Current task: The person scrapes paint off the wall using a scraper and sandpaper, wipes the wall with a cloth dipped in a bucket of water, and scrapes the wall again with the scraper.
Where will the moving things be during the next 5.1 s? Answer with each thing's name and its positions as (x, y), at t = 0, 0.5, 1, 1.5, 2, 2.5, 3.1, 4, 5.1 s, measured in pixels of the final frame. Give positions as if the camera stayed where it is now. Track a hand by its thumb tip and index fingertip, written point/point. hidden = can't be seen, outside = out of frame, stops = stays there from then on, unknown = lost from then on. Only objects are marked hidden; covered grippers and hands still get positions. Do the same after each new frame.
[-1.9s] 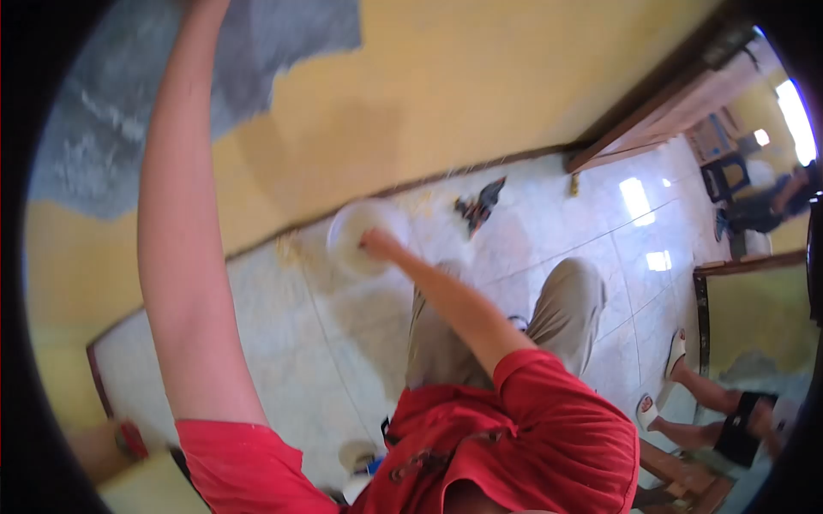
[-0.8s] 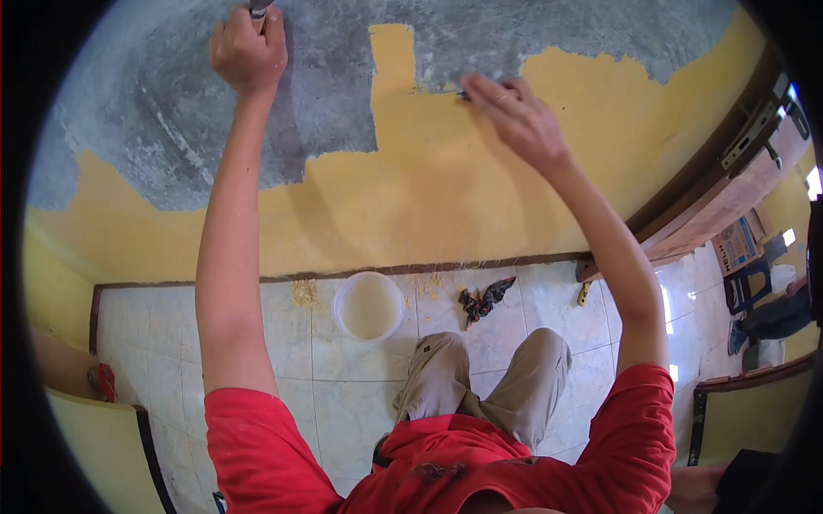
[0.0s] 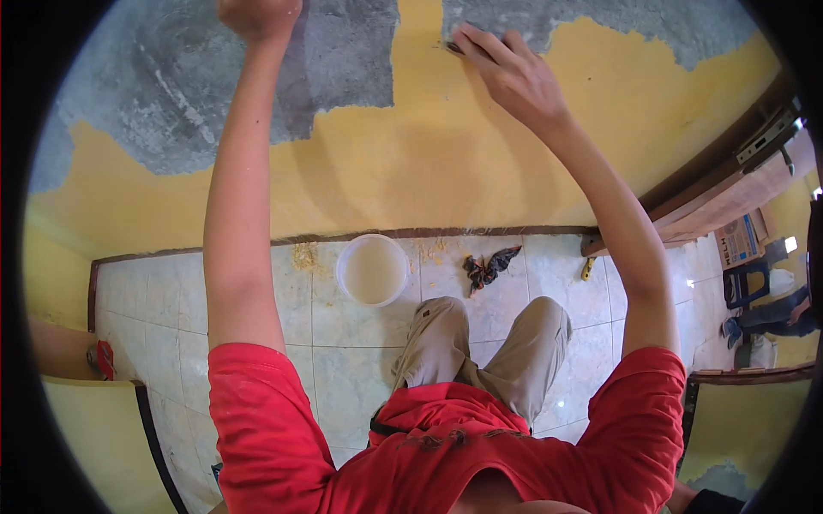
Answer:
small dark-handled brush: (457, 48) (452, 48) (466, 55) (499, 56) (478, 52) (490, 66) (556, 395) (559, 294) (518, 47)
right hand: (491, 65)/(476, 43) (486, 59)/(459, 40) (490, 73)/(480, 49) (503, 68)/(502, 47) (488, 67)/(484, 42) (504, 82)/(488, 55) (556, 387)/(555, 387) (558, 298)/(557, 297) (550, 76)/(531, 48)

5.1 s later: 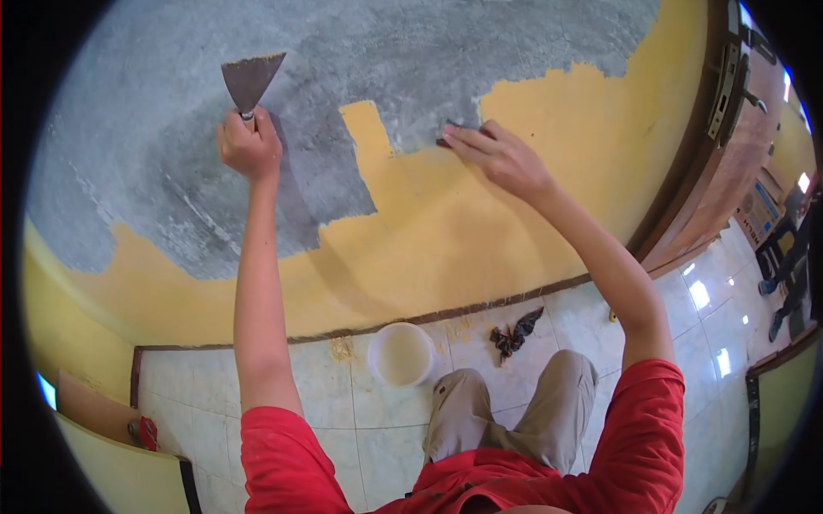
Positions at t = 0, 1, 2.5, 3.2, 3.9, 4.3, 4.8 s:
small dark-handled brush: (450, 136) (471, 128) (395, 156) (402, 151) (437, 96) (430, 165) (608, 416)
left hand: (259, 103)/(249, 116) (258, 104)/(247, 113) (253, 108)/(246, 126) (252, 110)/(246, 125) (251, 108)/(243, 124) (251, 105)/(240, 113) (263, 127)/(251, 123)
right hand: (486, 150)/(459, 134) (477, 141)/(469, 123) (425, 162)/(396, 155) (428, 154)/(411, 144) (434, 131)/(407, 122) (465, 183)/(437, 168) (606, 411)/(605, 412)

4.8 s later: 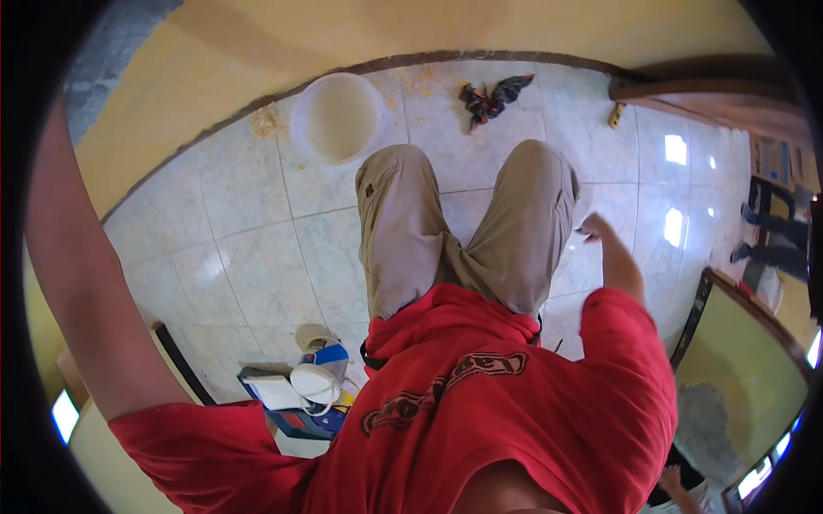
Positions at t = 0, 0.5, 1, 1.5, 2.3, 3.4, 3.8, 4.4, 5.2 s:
metal scraper with wooden handle: hidden hidden (518, 128) (545, 150) (374, 115) (369, 125) (357, 132) (362, 128) (352, 153)
small dark-handled brush: (583, 233) (582, 100) (527, 87) (527, 83) (484, 109) outside hidden hidden (442, 164)
right hand: (581, 226)/(581, 227) (581, 95)/(579, 96) (531, 85)/(530, 82) (530, 84)/(530, 77) (486, 111)/(484, 112) outside unknown

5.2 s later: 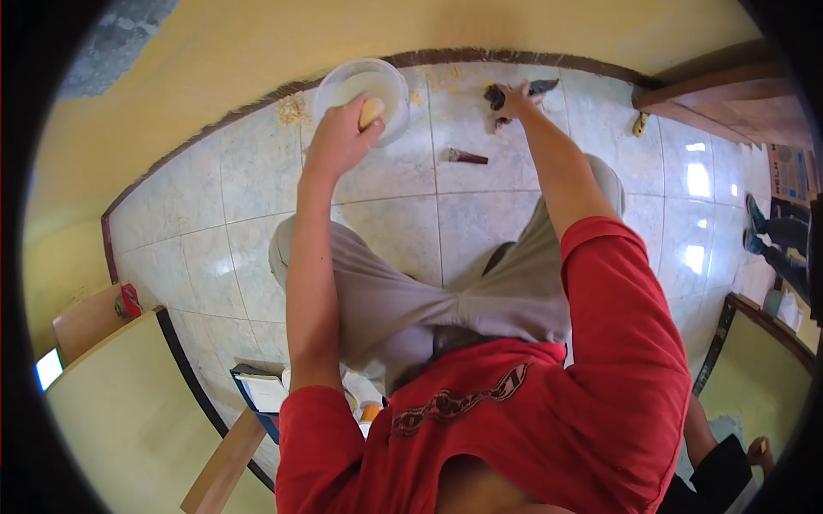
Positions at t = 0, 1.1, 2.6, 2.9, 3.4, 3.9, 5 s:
metal scraper with wooden handle: (368, 113) (374, 100) (356, 102) (343, 104) (341, 108) (336, 109) (356, 104)
dark patterned cloth: (512, 98) (506, 27) hidden hidden hidden hidden (507, 72)
left hand: (380, 119)/(374, 104) (387, 107)/(379, 91) (370, 109)/(361, 92) (355, 110)/(346, 95) (350, 113)/(341, 97) (347, 113)/(341, 98) (370, 113)/(355, 91)
right hand: (499, 120)/(501, 84) (520, 8)/(510, 13) unknown

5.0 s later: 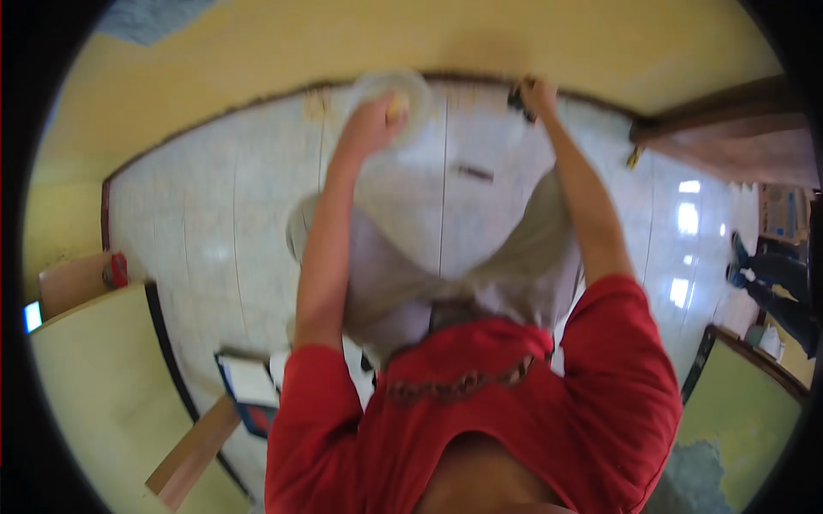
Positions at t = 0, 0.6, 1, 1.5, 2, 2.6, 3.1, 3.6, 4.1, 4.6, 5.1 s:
metal scraper with wooden handle: (395, 107) (516, 93) (569, 79) (533, 95) hidden hidden outside hidden outside outside hidden
dark patterned cloth: (522, 100) (537, 110) (552, 121) stops
left hand: (406, 116)/(394, 95) (519, 103)/(522, 94) (560, 140)/(567, 120) (528, 132)/(524, 116) (522, 37)/(519, 25) outside unknown
right hand: (516, 76)/(525, 74) (529, 95)/(508, 124) (567, 81)/(560, 82) (527, 81)/(529, 92) unknown

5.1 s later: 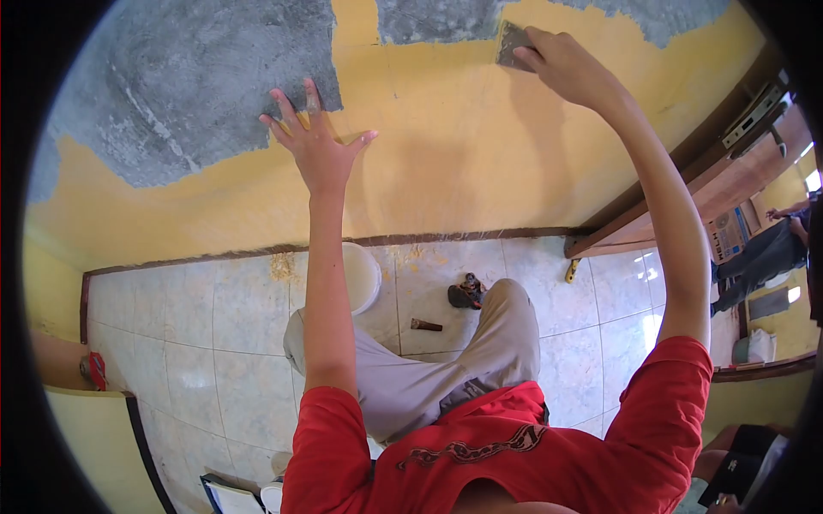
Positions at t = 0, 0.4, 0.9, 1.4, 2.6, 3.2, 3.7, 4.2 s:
metal scraper with wooden handle: (523, 50) (515, 50) (512, 47) (514, 51) (506, 50) (505, 52) (497, 49) (497, 49)
left hand: (379, 134)/(317, 79) (398, 124)/(351, 88) (506, 64)/(530, 56) (499, 63)/(525, 56) (497, 58)/(519, 53) (490, 59)/(513, 59) (490, 59)/(510, 54) (485, 59)/(504, 55)
right hand: (518, 47)/(537, 50) (511, 48)/(533, 55) (514, 48)/(532, 58) (510, 47)/(532, 59) (501, 44)/(528, 54) (492, 44)/(517, 57) (489, 40)/(511, 52) (487, 44)/(505, 60)

